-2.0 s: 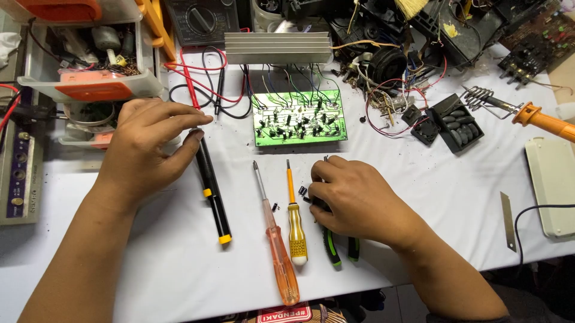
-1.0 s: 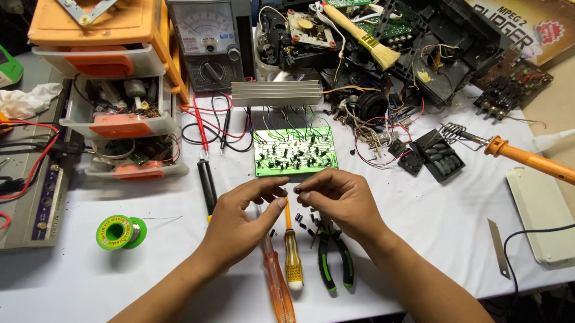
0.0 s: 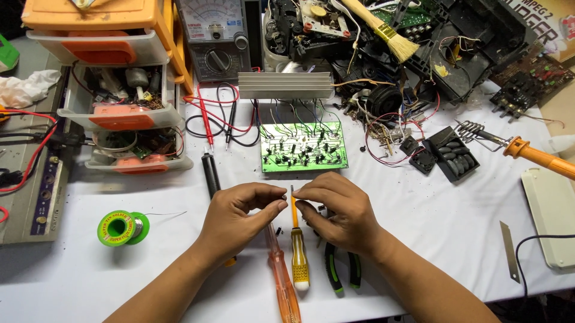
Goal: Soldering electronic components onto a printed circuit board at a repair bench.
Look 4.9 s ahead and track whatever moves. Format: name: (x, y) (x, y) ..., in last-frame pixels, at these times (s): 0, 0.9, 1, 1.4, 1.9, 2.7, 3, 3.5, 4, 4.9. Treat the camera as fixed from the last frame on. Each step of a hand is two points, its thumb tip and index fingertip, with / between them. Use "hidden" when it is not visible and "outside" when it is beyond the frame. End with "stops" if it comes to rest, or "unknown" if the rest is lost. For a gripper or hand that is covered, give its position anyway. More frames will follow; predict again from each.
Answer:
green and black needle-nose pliers: (336, 251) (336, 251) (336, 251) (359, 230) (320, 189) (314, 185) (314, 188) (329, 176) (376, 226) (367, 225)
small black capacitor: (286, 196) (270, 187) (268, 186) (263, 182) (252, 177) (263, 189) (263, 190) (262, 189) (251, 181) (245, 171)
left hand: (281, 201)/(283, 191) (269, 194)/(271, 184) (267, 192)/(268, 183) (260, 189)/(261, 181) (252, 183)/(251, 174) (262, 194)/(261, 182) (262, 196)/(260, 184) (260, 196)/(259, 183) (249, 188)/(252, 178) (242, 180)/(243, 167)
right hand: (297, 201)/(294, 196) (326, 253)/(343, 210) (313, 270)/(336, 216) (363, 244)/(366, 203) (334, 187)/(322, 154) (324, 188)/(308, 182) (321, 192)/(305, 187) (330, 184)/(318, 175) (366, 243)/(375, 210) (568, 190)/(563, 203)

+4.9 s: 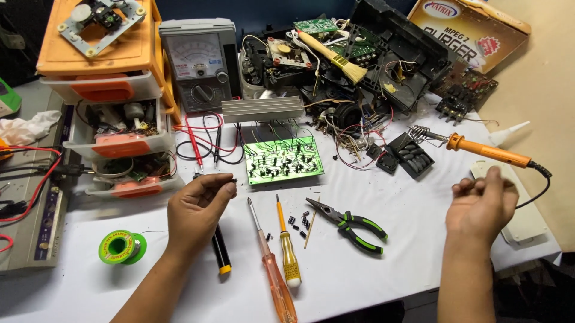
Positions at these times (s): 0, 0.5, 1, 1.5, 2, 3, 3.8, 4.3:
orange soldering iron: (471, 146) (484, 147) (492, 97) (364, 144) (355, 172) (342, 178) stops
small black capacitor: (234, 180) (230, 175) (238, 172) (261, 147) (257, 146) (259, 150) stops
left hand: (232, 187)/(231, 178) (227, 182)/(226, 175) (238, 181)/(235, 173) (262, 154)/(257, 142) (256, 152)/(252, 142) (259, 155)/(254, 144) stops
right hand: (496, 168)/(495, 180) (496, 137)/(489, 146) (501, 130)/(502, 120) (361, 140)/(364, 130) (348, 170)/(349, 160) (330, 177)/(334, 169) stops

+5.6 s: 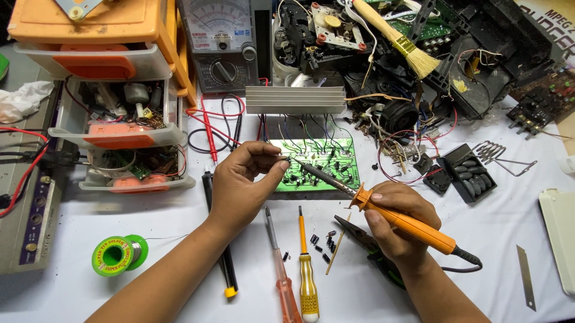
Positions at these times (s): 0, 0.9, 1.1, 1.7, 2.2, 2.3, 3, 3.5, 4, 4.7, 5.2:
orange soldering iron: (384, 209) (385, 209) (385, 209) (382, 210) (382, 209) (382, 210) (382, 210) (385, 208) (572, 200) outside (566, 178)
small black capacitor: (285, 159) (285, 155) (285, 153) (288, 155) (287, 157) (287, 157) (287, 157) (287, 158) (279, 155) (254, 147) (236, 164)
left hand: (285, 166)/(278, 153) (281, 160)/(280, 152) (280, 157)/(280, 152) (284, 159)/(282, 154) (285, 163)/(283, 154) (286, 164)/(282, 153) (285, 164)/(283, 155) (284, 164)/(281, 153) (277, 161)/(274, 152) (251, 155)/(246, 138) (234, 172)/(231, 158)
right hand: (368, 212)/(376, 202) (371, 212)/(379, 202) (370, 212)/(378, 202) (367, 211)/(374, 201) (368, 211)/(375, 202) (367, 211)/(373, 201) (367, 209)/(375, 200) (369, 208)/(375, 201) (571, 192)/outside outside (564, 166)/(564, 173)

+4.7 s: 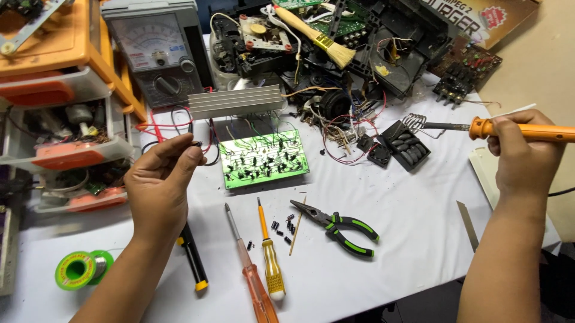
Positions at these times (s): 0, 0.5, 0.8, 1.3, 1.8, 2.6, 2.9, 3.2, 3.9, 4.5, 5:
orange soldering iron: (505, 130) (474, 133) (472, 138) stops
small black capacitor: (198, 144) (185, 162) (189, 163) (250, 200) (263, 215) (262, 221) stops
left hand: (195, 152)/(190, 138) (183, 170)/(179, 159) (187, 169)/(186, 161) (248, 208)/(254, 186) (250, 221)/(263, 209) (252, 220)/(257, 217) (256, 220)/(258, 218) stops
right hand: (500, 117)/(501, 126) (471, 123)/(472, 129) (462, 142)/(474, 132) (323, 214)/(323, 201) (264, 218)/(265, 216) (264, 221)/(267, 220) stops

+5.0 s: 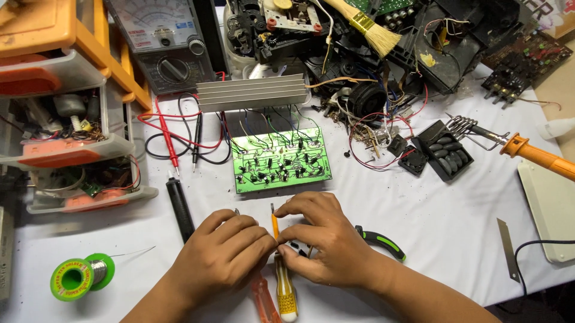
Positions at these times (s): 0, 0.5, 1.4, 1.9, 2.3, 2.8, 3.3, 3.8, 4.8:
orange soldering iron: (530, 152) (530, 152) (530, 152) (530, 152) (530, 152) (530, 152) (530, 152) (530, 152) (559, 158)
small black capacitor: (278, 244) (278, 239) (310, 172) (308, 169) (306, 169) (304, 169) (296, 171) (292, 171) (291, 164)
left hand: (271, 240)/(269, 241) (273, 241)/(268, 238) (299, 175)/(302, 169) (297, 173)/(301, 166) (296, 172)/(301, 166) (295, 170)/(299, 163) (294, 176)/(294, 171) (287, 175)/(287, 171) (286, 166)/(286, 161)
right hand: (280, 245)/(281, 243) (282, 240)/(280, 237) (321, 172)/(318, 163) (320, 170)/(318, 165) (322, 168)/(319, 163) (325, 167)/(322, 159) (361, 252)/(368, 211) (350, 258)/(360, 225) outside/(569, 159)

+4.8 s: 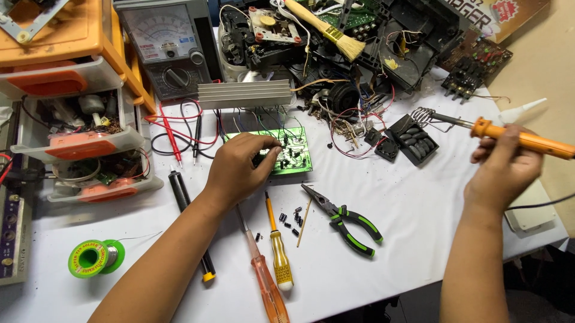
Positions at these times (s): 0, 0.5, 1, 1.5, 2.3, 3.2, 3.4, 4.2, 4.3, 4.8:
orange soldering iron: (501, 134) (515, 178) (386, 227) (358, 208) (351, 201) stops
left hand: (278, 150)/(278, 146) (283, 152)/(282, 150) (285, 157)/(281, 162) (289, 158)/(286, 159) (289, 159)/(282, 163) (289, 157)/(280, 165) (289, 157)/(278, 165) (284, 159)/(278, 167) (284, 160)/(278, 168) (278, 161)/(275, 169)
right hand: (515, 126)/(509, 133) (525, 188)/(532, 180) (378, 234)/(390, 222) (350, 209)/(357, 200) (347, 204)/(352, 194) (340, 202)/(347, 195) stops

